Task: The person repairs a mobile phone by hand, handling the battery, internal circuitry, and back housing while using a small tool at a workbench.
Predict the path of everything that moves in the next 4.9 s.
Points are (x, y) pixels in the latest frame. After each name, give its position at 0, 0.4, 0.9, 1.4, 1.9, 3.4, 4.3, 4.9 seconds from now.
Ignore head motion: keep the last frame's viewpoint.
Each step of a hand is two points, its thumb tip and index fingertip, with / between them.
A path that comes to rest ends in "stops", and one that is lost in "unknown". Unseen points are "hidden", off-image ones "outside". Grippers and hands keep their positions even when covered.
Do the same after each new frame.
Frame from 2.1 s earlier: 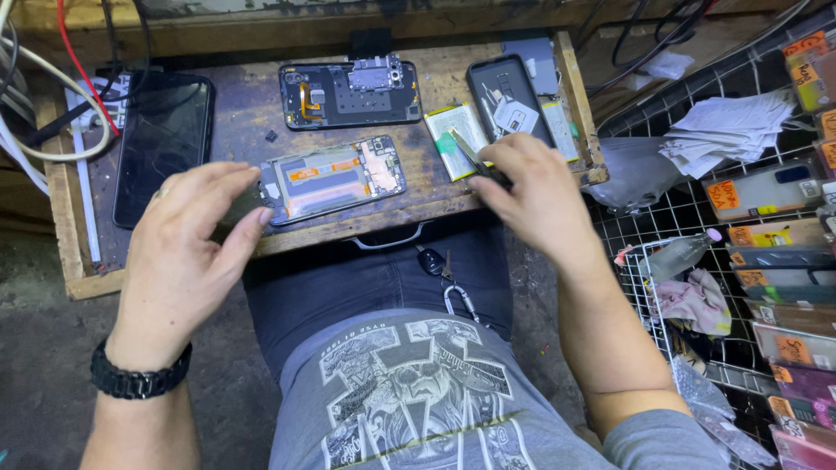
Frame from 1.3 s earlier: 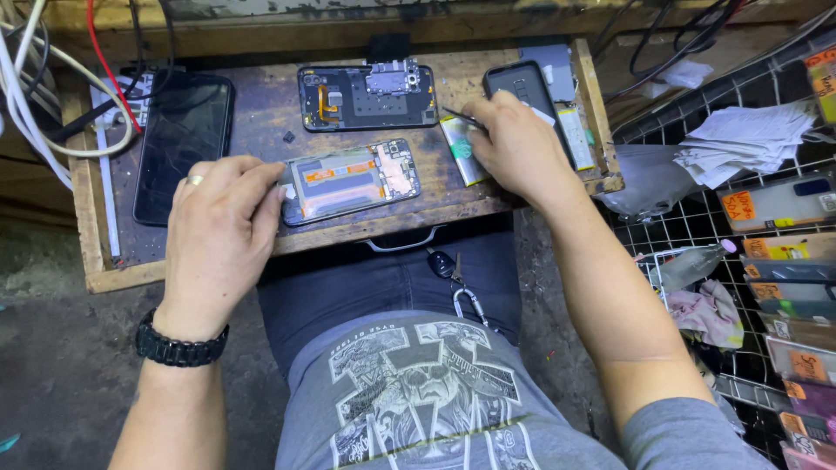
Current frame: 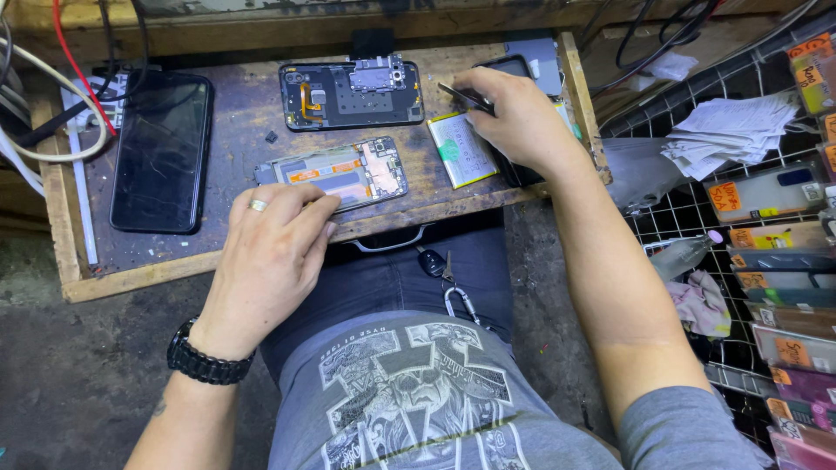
silver phone battery with green tab: (462, 149) (472, 158) (479, 167) (448, 177) (442, 224) (258, 188) (221, 152) (276, 185)
metal tweezers: (466, 98) (476, 104) (496, 129) (486, 143) (482, 165) stops
left hand: (332, 228)/(335, 202) (336, 229)/(339, 207) (469, 169)/(463, 165) (426, 169)/(413, 180) (417, 205)/(416, 214) (260, 232)/(221, 190) (225, 198)/(180, 142) (276, 230)/(258, 175)
right hand: (471, 115)/(461, 83) (471, 134)/(460, 103) (493, 162)/(481, 120) (493, 158)/(492, 136) (450, 197)/(442, 191) (429, 215)/(423, 197) (362, 227)/(350, 209) (375, 233)/(352, 211)

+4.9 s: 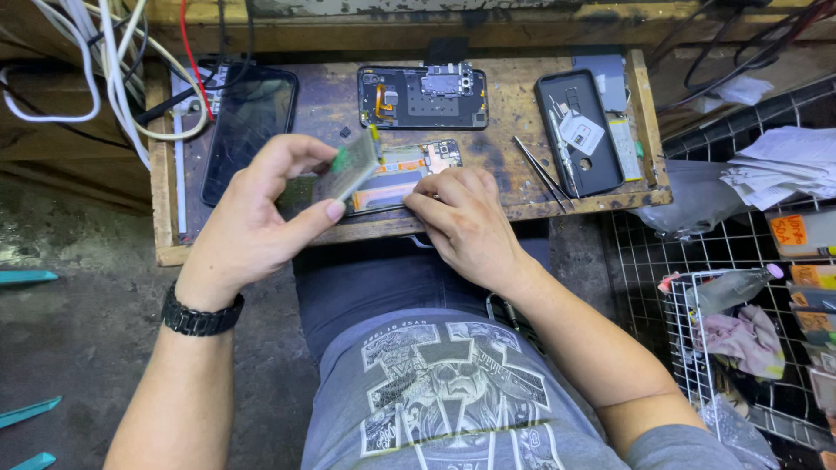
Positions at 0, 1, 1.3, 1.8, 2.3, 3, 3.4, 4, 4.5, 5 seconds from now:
silver phone battery with green tab: (349, 167) (391, 184) (393, 183) (392, 178) (392, 180) (389, 181) (396, 183) (400, 175) (412, 186) (412, 186)
left hand: (341, 209)/(331, 157) (381, 214)/(380, 182) (388, 214)/(386, 181) (385, 206)/(380, 172) (381, 199)/(379, 178) (380, 207)/(377, 136) (384, 201)/(387, 154) (417, 209)/(421, 170) (417, 209)/(419, 170) (402, 197)/(405, 159)
right hand: (427, 224)/(408, 201) (421, 241)/(416, 213) (420, 243)/(414, 213) (420, 243)/(412, 212) (420, 241)/(417, 203) (437, 234)/(445, 194) (426, 235)/(437, 181) stops

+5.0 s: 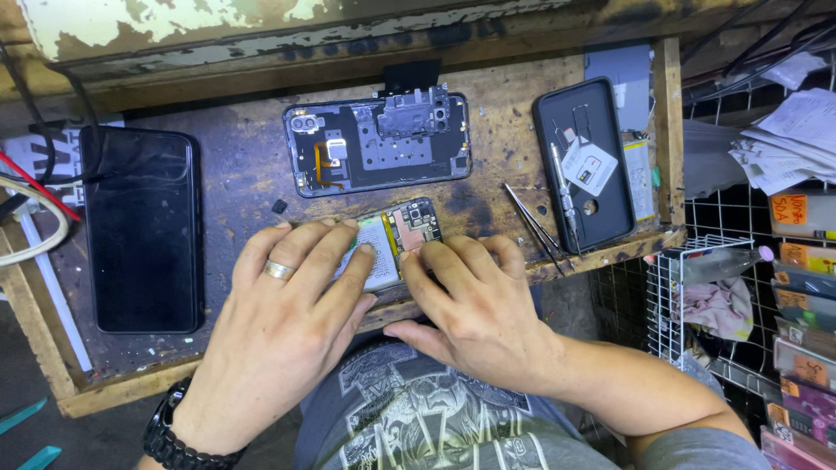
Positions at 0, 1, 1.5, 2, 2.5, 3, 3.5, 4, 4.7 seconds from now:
metal tweezers: (533, 225) (533, 225) (533, 225) (533, 225) (549, 210) (557, 201) (557, 201) hidden hidden
silver precision screwdriver: (564, 195) (564, 195) (564, 195) (564, 195) (564, 195) (597, 166) (659, 168) (558, 170) (528, 165)
left hand: (366, 307)/(365, 253) (371, 312)/(370, 255) (379, 313)/(370, 233) (377, 313)/(363, 233) (370, 303)/(348, 234) (359, 303)/(343, 237) (351, 305)/(332, 240) (352, 310)/(333, 243) (351, 311)/(329, 247)
right hand: (396, 334)/(408, 259) (399, 332)/(404, 257) (400, 336)/(414, 268) (516, 275)/(533, 245) (556, 242)/(567, 210) (600, 197)/(611, 166) (658, 188)/(667, 172) (555, 178)/(637, 131) (523, 177)/(567, 139)

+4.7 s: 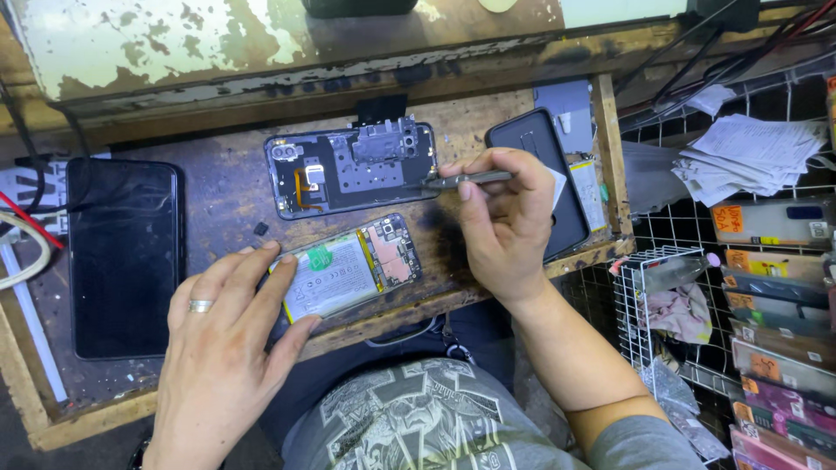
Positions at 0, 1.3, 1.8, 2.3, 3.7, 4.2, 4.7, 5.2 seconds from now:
silver precision screwdriver: (466, 179) (461, 176) (459, 176) (467, 172) (476, 184) (477, 184) (479, 180) (486, 171)
left hand: (310, 324)/(286, 262) (309, 324)/(285, 261) (309, 324)/(285, 261) (310, 323)/(286, 260) (312, 322)/(286, 261) (311, 325)/(283, 260) (337, 270)/(335, 240) (410, 194)/(408, 194)
right hand: (462, 189)/(493, 154) (455, 186)/(483, 151) (452, 184)/(480, 150) (463, 179)/(489, 148) (470, 190)/(503, 160) (473, 192)/(507, 165) (479, 191)/(513, 162) (493, 180)/(530, 158)

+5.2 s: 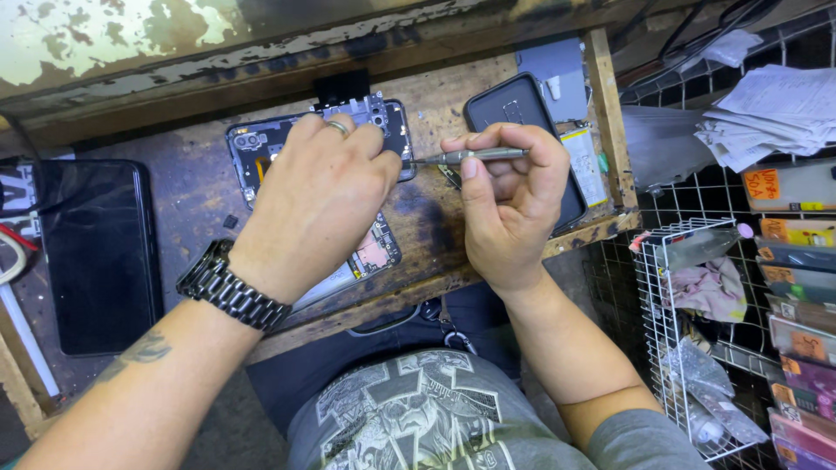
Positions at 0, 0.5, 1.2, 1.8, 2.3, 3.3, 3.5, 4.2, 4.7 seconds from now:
silver precision screwdriver: (470, 155) (469, 156) (478, 168) (467, 203) (460, 223) (456, 256) (459, 256) (452, 238) (425, 220)
left hand: (378, 184)/(377, 184) (375, 179)/(370, 179) (366, 190)/(371, 212) (355, 207)/(369, 225) (359, 220)/(370, 240) (360, 219)/(371, 242) (357, 221)/(370, 239) (378, 224)/(387, 233) (356, 254)/(387, 213)
right hand: (468, 164)/(502, 138) (466, 162)/(500, 136) (479, 172)/(526, 150) (468, 214)/(530, 180) (463, 235)/(526, 205) (456, 266)/(514, 253) (460, 267)/(523, 257) (453, 248)/(507, 226) (425, 223)/(444, 198)

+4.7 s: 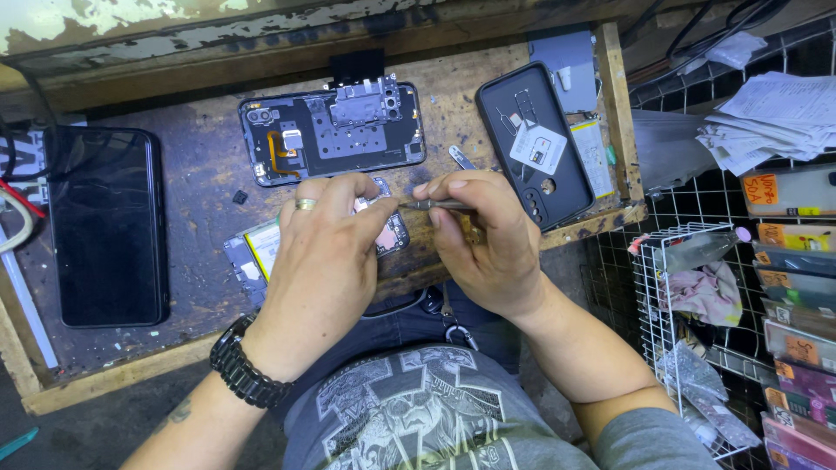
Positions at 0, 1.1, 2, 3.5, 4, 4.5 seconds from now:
silver precision screwdriver: (438, 205) (426, 208) hidden (467, 112) (436, 142) (471, 149)
left hand: (366, 240)/(398, 199) (330, 235)/(330, 205) (332, 280)/(303, 209) (338, 279)/(348, 218) (340, 267)/(340, 215) (372, 169)/(374, 173)
right hand: (437, 209)/(459, 182) (427, 213)/(443, 192) (403, 226)/(402, 217) (451, 130)/(495, 70) (422, 152)/(445, 98) (461, 160)/(505, 119)

